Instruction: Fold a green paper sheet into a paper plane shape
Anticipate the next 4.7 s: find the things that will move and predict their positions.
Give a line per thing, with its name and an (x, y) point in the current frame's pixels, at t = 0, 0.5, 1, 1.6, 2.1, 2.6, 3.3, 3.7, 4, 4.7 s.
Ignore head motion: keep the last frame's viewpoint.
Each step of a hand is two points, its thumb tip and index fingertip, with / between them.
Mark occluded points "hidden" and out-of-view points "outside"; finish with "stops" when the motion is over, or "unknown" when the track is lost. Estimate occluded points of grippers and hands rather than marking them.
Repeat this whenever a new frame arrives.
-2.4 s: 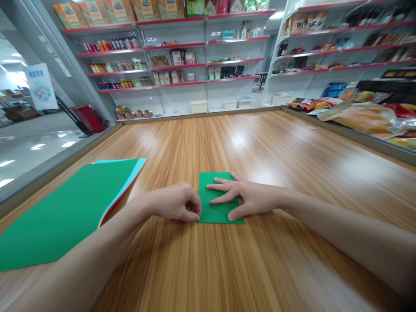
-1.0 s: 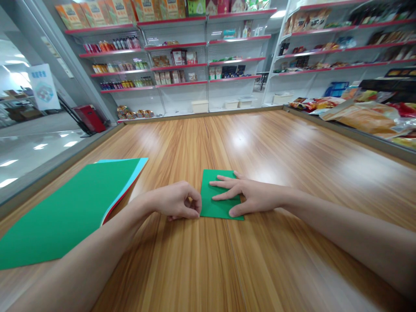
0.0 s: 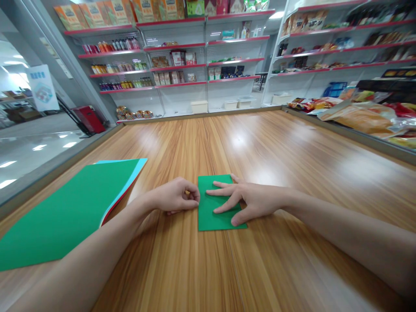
small folded green paper: (220, 201) (220, 202) (220, 202) (220, 202) (220, 202) (220, 202) (220, 201) (219, 203) (220, 205) (213, 195)
left hand: (199, 208)/(195, 208) (197, 214)/(195, 214) (197, 206)/(195, 206) (202, 210)/(197, 209) (202, 204)/(198, 204) (202, 193)/(196, 194) (201, 183)/(197, 187) (201, 181)/(196, 184) (199, 178)/(195, 181) (205, 196)/(216, 181)
right hand: (235, 230)/(215, 216) (235, 230)/(214, 216) (235, 230)/(214, 217) (234, 230)/(213, 217) (234, 230)/(214, 216) (236, 231)/(214, 216) (235, 229)/(213, 216) (240, 231)/(215, 219) (241, 232)/(216, 222) (227, 229)/(205, 203)

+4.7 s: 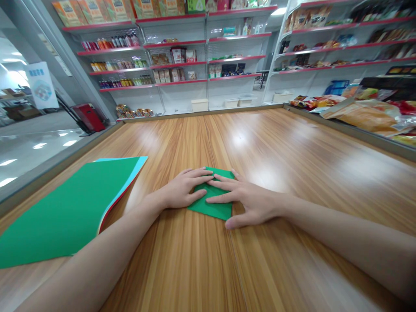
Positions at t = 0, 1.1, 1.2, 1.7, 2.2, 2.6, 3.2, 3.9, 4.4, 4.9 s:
small folded green paper: (214, 193) (227, 179) (229, 178) (223, 183) (230, 196) (231, 197) (243, 208) stops
left hand: (206, 195)/(217, 180) (207, 177)/(213, 173) (208, 172)/(213, 166) (214, 182)/(217, 178) (221, 219)/(224, 199) (223, 203)/(219, 204) (229, 209)/(224, 209) (232, 208)/(225, 167) (224, 231)/(226, 175) (225, 231)/(223, 177)

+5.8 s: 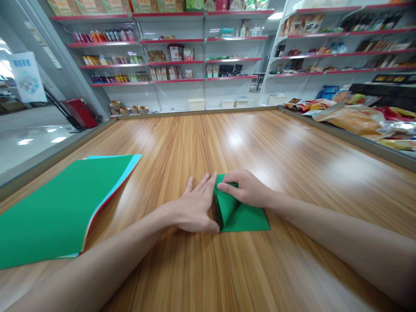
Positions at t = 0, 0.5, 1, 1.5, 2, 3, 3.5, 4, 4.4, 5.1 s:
left hand: (221, 234)/(218, 176) (221, 231)/(218, 175) (226, 222)/(218, 176) (230, 229)/(217, 175) (225, 223)/(218, 173) (226, 217)/(222, 177) (233, 226)/(221, 175) (230, 214)/(219, 175) (226, 217)/(218, 174) (226, 225)/(222, 178)
right hand: (219, 186)/(226, 194) (218, 183)/(223, 192) (216, 183)/(222, 193) (216, 183)/(218, 190) (217, 186)/(226, 195) (218, 189)/(229, 196) (219, 189)/(228, 195) (218, 190)/(223, 192) stops

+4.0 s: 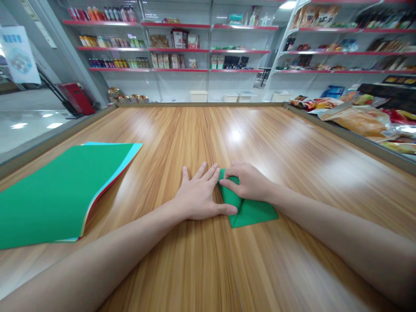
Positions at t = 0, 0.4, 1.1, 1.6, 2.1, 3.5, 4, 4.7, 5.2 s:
small folded green paper: (245, 201) (244, 201) (243, 201) (244, 203) (238, 195) (237, 173) (238, 173) stops
left hand: (233, 206)/(223, 168) (229, 209)/(222, 167) (229, 217)/(226, 170) (230, 224)/(224, 170) (230, 195)/(222, 169) (230, 173)/(233, 161) (230, 173)/(233, 163) (232, 173)/(234, 164) (232, 172)/(235, 166)
right hand: (222, 182)/(227, 184) (222, 181)/(226, 183) (224, 180)/(227, 185) (223, 180)/(226, 183) (228, 167)/(231, 176) (246, 151)/(248, 159) (248, 151)/(249, 160) stops

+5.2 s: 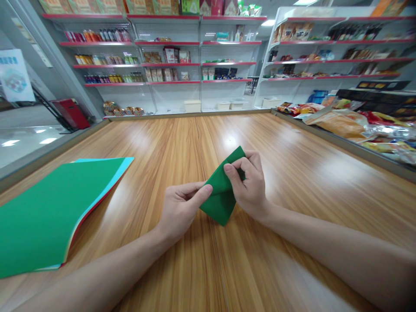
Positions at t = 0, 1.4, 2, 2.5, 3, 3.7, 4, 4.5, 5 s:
small folded green paper: (221, 187) (219, 188) (219, 187) (209, 162) (219, 169) (219, 176) (216, 176) (214, 178) (213, 181)
left hand: (213, 186)/(217, 179) (210, 184)/(213, 177) (209, 185)/(212, 178) (189, 163)/(192, 160) (199, 169)/(203, 168) (209, 192)/(204, 216) (211, 193)/(198, 217) (210, 195)/(199, 220) (211, 196)/(199, 223)
right hand: (228, 165)/(231, 174) (226, 166)/(229, 174) (226, 166)/(228, 174) (218, 169)/(221, 156) (218, 170)/(213, 163) (218, 176)/(213, 170) (215, 182)/(205, 174) (216, 181)/(206, 174) (216, 177)/(208, 177)

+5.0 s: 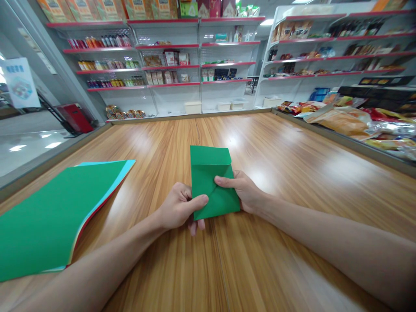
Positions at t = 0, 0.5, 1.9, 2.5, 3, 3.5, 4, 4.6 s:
small folded green paper: (213, 182) (213, 187) (213, 187) (212, 192) (213, 190) (214, 186) (215, 182) (215, 180)
left hand: (211, 197)/(200, 224) (211, 203)/(199, 230) (211, 198)/(216, 197) (196, 193)/(196, 208) (199, 191)/(196, 207) (204, 188)/(200, 204) (207, 186)/(198, 205) (205, 185)/(198, 203)
right hand: (216, 178)/(208, 178) (217, 174)/(210, 172) (221, 174)/(215, 187) (219, 175)/(212, 188) (221, 172)/(212, 184) (216, 181)/(210, 180) (214, 183)/(209, 172) (222, 165)/(215, 176)

